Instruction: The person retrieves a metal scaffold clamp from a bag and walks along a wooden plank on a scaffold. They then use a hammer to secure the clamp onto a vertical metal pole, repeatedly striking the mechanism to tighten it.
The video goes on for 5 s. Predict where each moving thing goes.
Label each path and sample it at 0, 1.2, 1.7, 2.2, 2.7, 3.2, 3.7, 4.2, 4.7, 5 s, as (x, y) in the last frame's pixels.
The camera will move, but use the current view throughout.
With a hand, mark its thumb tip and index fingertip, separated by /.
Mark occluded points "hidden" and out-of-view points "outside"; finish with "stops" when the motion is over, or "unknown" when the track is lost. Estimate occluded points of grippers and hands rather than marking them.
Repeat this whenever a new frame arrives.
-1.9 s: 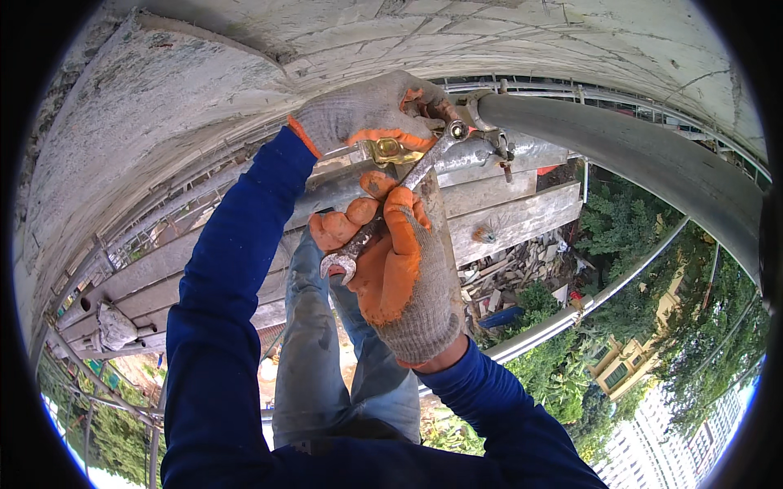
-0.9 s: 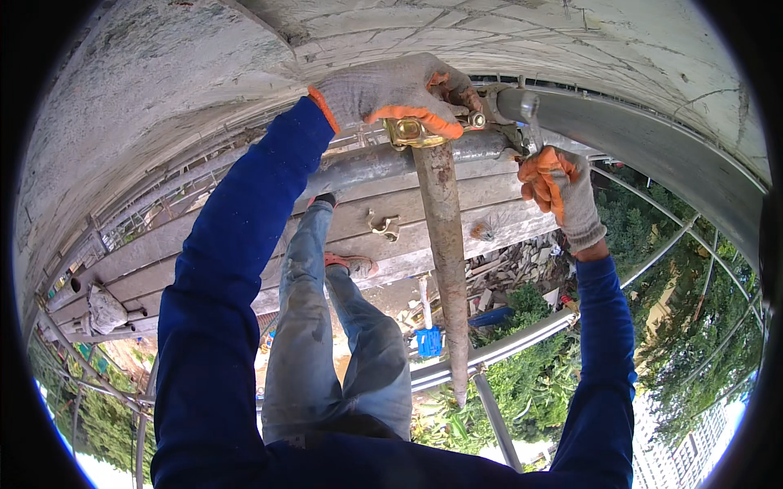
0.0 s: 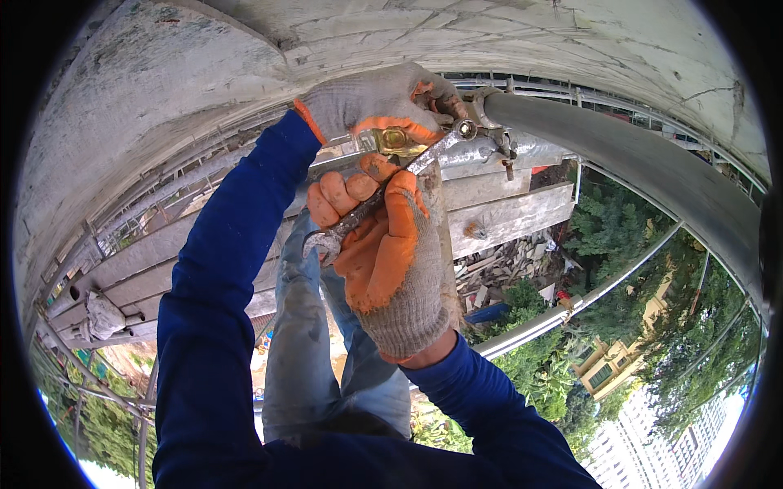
silver combination wrench: (391, 186) (503, 184) (522, 199) (457, 179) (432, 195) (563, 225) (480, 207) (473, 203) (461, 204) (461, 198)
gold scaffold clamp: (398, 137) (416, 134) (428, 129) (412, 123) (429, 136) (430, 126) (416, 123) (457, 114) (440, 107) (447, 106)
rusty steel pipe: (445, 251) (445, 251) (445, 251) (445, 251) (445, 251) (445, 251) (458, 236) (448, 225) (429, 218) (425, 214)
left hand: (436, 126)/(448, 114) (448, 130)/(464, 114) (473, 94)/(474, 93) (430, 110)/(459, 84) (437, 114)/(471, 101) (458, 94)/(480, 98) (432, 108)/(457, 86) (453, 121)/(423, 53) (448, 138)/(419, 87) (451, 136)/(428, 83)
right hand: (411, 167)/(383, 164) (495, 213)/(477, 202) (513, 229)/(500, 197) (453, 232)/(464, 207) (436, 257)/(464, 216) (514, 255)/(546, 216) (448, 231)/(482, 201) (443, 238)/(467, 219) (431, 242)/(465, 216) (424, 233)/(461, 214)

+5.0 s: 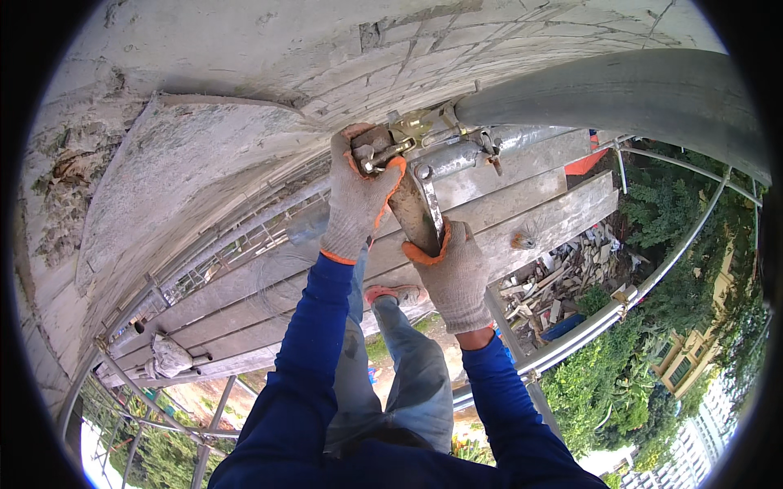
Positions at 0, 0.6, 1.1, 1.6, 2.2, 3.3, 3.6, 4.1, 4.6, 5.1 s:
silver combination wrench: (434, 213) (368, 171) (347, 165) (369, 152) (418, 182) (373, 183) (357, 238) (373, 224) (372, 204) (371, 222)
gold scaffold clamp: (389, 141) (359, 164) (338, 184) (351, 184) (341, 183) (326, 199) (329, 200) (325, 208) (324, 206) (330, 210)
rusty steel pipe: (423, 235) (441, 299) stops
left hand: (400, 164)/(369, 129) (386, 179)/(368, 144) (374, 195)/(333, 165) (373, 199)/(332, 151) (352, 199)/(338, 158) (329, 220)/(328, 172) (329, 221)/(327, 179) (308, 207)/(313, 180) (307, 204)/(311, 180) (310, 207)/(318, 181)
right hand: (406, 249)/(440, 226) (398, 205)/(405, 182) (341, 205)/(343, 181) (365, 180)/(370, 166) (429, 205)/(420, 181) (388, 192)/(388, 174) (352, 249)/(346, 251) (370, 231)/(386, 240) (368, 210)/(387, 225) (368, 229)/(381, 241)

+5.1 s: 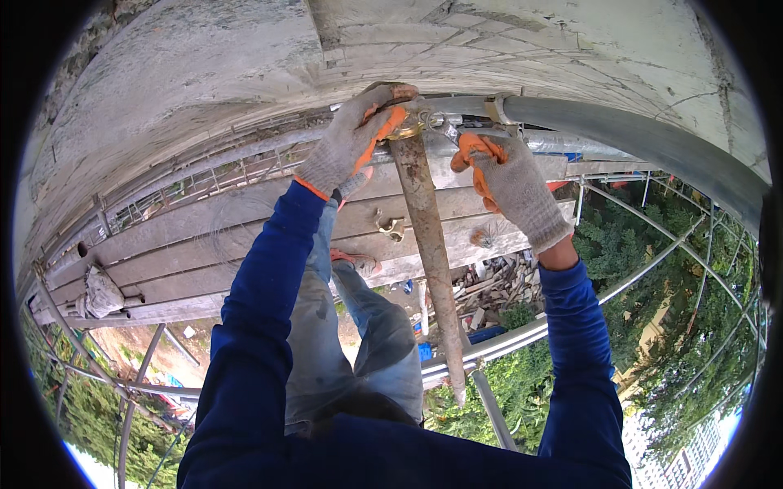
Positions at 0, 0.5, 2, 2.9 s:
silver combination wrench: (462, 144) (461, 110) (400, 159) (462, 107)
gold scaffold clamp: (409, 123) (408, 114) stops
left hand: (391, 113)/(405, 92) (387, 108)/(399, 86) (389, 102)/(399, 77) (397, 106)/(394, 88)
right hand: (461, 149)/(460, 166) (462, 109)/(487, 131) (418, 142)/(394, 138) (461, 112)/(470, 116)

